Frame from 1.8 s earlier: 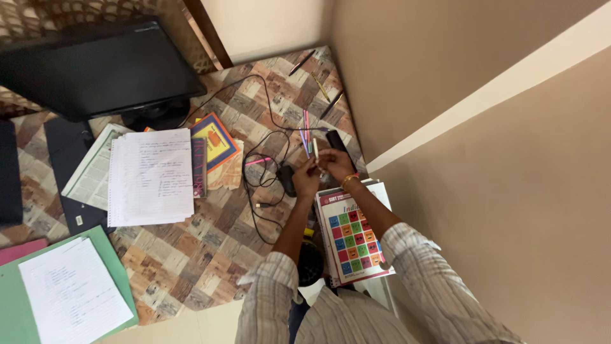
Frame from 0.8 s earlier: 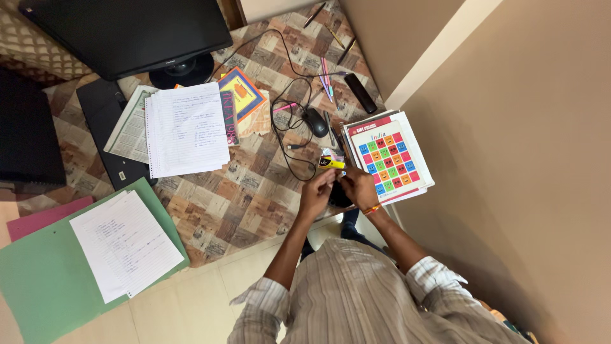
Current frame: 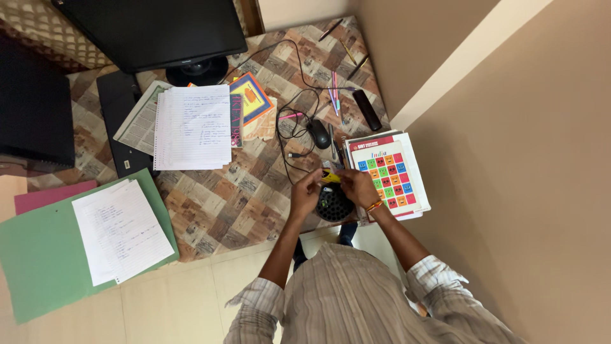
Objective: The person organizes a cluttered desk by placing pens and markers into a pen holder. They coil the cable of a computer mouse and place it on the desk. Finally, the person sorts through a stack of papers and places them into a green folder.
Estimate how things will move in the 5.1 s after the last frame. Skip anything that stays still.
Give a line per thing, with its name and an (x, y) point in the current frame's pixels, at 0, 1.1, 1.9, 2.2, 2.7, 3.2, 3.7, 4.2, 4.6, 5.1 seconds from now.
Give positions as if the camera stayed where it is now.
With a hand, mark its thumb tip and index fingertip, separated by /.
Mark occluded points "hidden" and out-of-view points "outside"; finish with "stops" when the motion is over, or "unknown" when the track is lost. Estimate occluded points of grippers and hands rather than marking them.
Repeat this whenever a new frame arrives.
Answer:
blue pen: (336, 103) (337, 119) (333, 167) (333, 182) (335, 183) hidden hidden hidden hidden hidden
lavender pen: (333, 102) (333, 102) (333, 102) (333, 102) (333, 102) (333, 102) (333, 102) (336, 108) (339, 105) (340, 162)
left hand: (318, 184)/(319, 169) (335, 124)/(336, 117) (328, 171)/(328, 157) (322, 188)/(328, 176) (324, 191)/(330, 177) (322, 188)/(329, 172) (330, 135)/(328, 122) (333, 125)/(335, 114) (336, 125)/(339, 113) (329, 174)/(335, 163)
right hand: (343, 182)/(338, 172) (341, 120)/(340, 116) (335, 164)/(336, 157) (336, 183)/(335, 176) (337, 184)/(335, 177) (343, 184)/(340, 174) (348, 134)/(346, 125) (342, 122)/(340, 115) (341, 120)/(340, 113) (341, 175)/(341, 169)

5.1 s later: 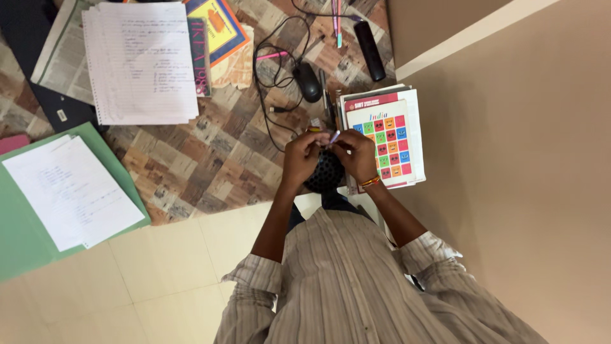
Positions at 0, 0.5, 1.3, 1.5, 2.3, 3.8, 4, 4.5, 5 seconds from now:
lavender pen: (333, 138) (329, 150) hidden hidden hidden hidden hidden hidden hidden
grey and black pen: (325, 92) (325, 92) (325, 92) (321, 93) (317, 86) (315, 173) (316, 175) (314, 179) hidden
left hand: (319, 143)/(326, 132) (313, 156)/(322, 146) (316, 117)/(315, 103) (318, 107)/(319, 98) (317, 99)/(316, 81) (308, 173)/(310, 164) (309, 177)/(310, 167) (309, 179)/(310, 168) (328, 163)/(329, 150)
right hand: (332, 146)/(333, 139) (329, 155)/(328, 148) (337, 109)/(335, 96) (327, 90)/(326, 79) (313, 97)/(323, 90) (316, 177)/(316, 168) (318, 180)/(317, 170) (317, 188)/(317, 172) (342, 157)/(335, 147)

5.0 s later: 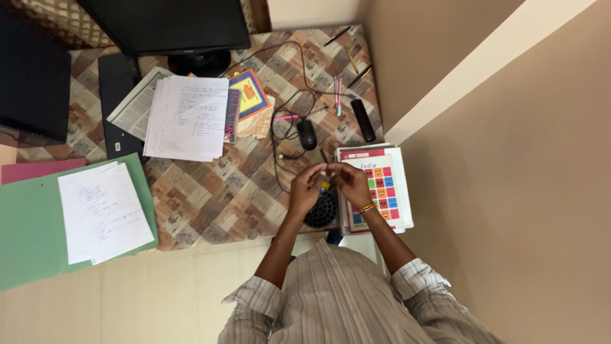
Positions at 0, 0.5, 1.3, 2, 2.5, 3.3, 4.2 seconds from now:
pair of pink pens with teal cap: (337, 96) (337, 96) (341, 101) (334, 128) (329, 187) (325, 202) (326, 200)
left hand: (322, 174)/(324, 165) (340, 118)/(336, 108) (339, 102)/(337, 97) (335, 128)/(332, 120) (328, 197)/(329, 186) (320, 212)/(320, 204) (323, 211)/(321, 203)
right hand: (336, 176)/(329, 166) (351, 117)/(348, 108) (342, 100)/(342, 93) (338, 130)/(336, 124) (336, 196)/(332, 188) (326, 211)/(325, 205) (328, 210)/(323, 200)

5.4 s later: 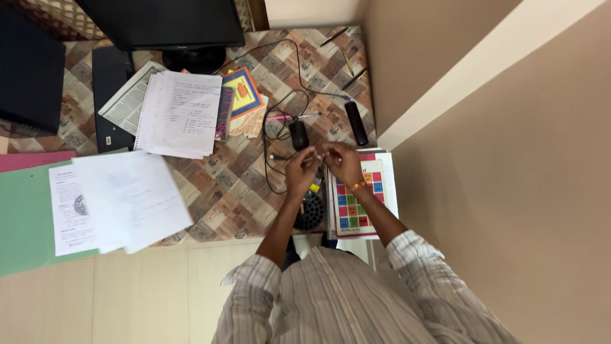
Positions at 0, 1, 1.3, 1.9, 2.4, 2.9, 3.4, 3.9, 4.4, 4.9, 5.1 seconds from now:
clear pen with dark cap: (310, 115) (319, 113) (326, 98) (315, 175) (306, 210) (306, 210) hidden hidden hidden hidden hidden
left hand: (318, 159)/(314, 148) (322, 126)/(320, 114) (326, 115)/(323, 99) (311, 190)/(310, 169) (299, 225)/(304, 207) (302, 226)/(303, 208) (301, 227)/(301, 208) (286, 167)/(285, 153) (276, 132)/(276, 125) (271, 124)/(274, 118) (272, 131)/(275, 124)
right hand: (328, 156)/(326, 145) (326, 117)/(325, 108) (327, 116)/(328, 102) (317, 178)/(315, 168) (312, 211)/(312, 204) (310, 214)/(308, 204) (315, 209)/(313, 199) (302, 147)/(300, 142) (278, 119)/(276, 110) (273, 125)/(273, 122) (283, 130)/(281, 125)

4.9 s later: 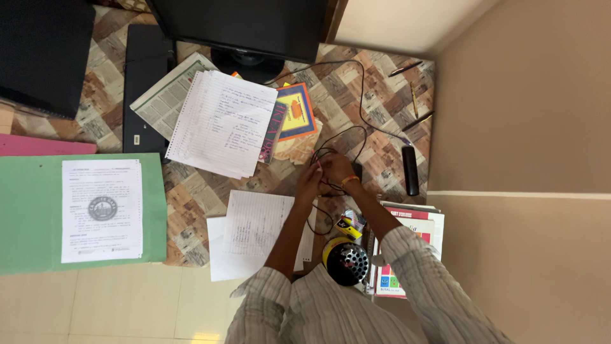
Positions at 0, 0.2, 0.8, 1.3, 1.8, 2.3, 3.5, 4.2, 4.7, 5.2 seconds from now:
bright pink pen: (320, 166) (325, 170) (320, 188) (318, 178) (329, 199) (345, 229) (368, 292) stops
yellow patterned pencil: (413, 99) (413, 99) (413, 99) (413, 99) (413, 99) (413, 99) (413, 99) (413, 99) (413, 99) (411, 117)
black mouse cable: (329, 162) (334, 171) (329, 184) (319, 182) (321, 168) (326, 163) stops
left hand: (320, 171)/(324, 163) (324, 188)/(328, 177) (315, 205)/(311, 192) (313, 212)/(310, 200) (311, 212)/(309, 202) (334, 237)/(335, 220) (359, 301)/(363, 283) (395, 239)/(401, 219) (412, 124)/(411, 109) (415, 132)/(420, 118)
right hand: (319, 167)/(319, 163) (333, 181)/(331, 175) (332, 200)/(330, 195) (319, 195)/(320, 192) (320, 201)/(317, 194) (349, 228)/(350, 216) (372, 303)/(374, 296) (407, 228)/(412, 218) (437, 127)/(442, 108) (421, 128)/(423, 120)

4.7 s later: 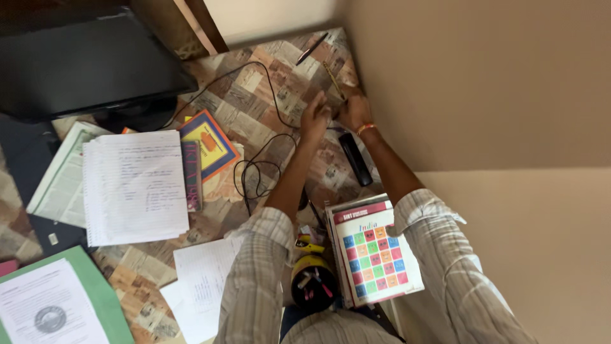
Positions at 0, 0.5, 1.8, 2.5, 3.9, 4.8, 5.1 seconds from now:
yellow patterned pencil: (334, 81) (326, 100) (322, 272) (322, 272) hidden hidden hidden
slim black pen: (316, 214) (316, 214) (316, 214) (316, 214) (316, 205) (325, 266) (326, 295)
left hand: (326, 109)/(321, 95) (328, 118)/(329, 102) (316, 306)/(313, 287) (318, 305)/(314, 288) (312, 212)/(310, 204) (320, 277)/(321, 260) (321, 306)/(323, 289)
right hand: (346, 105)/(341, 85) (331, 113)/(328, 105) (327, 298)/(323, 293) (327, 295)/(322, 291) (311, 213)/(311, 203) (328, 273)/(326, 264) (331, 303)/(329, 295)

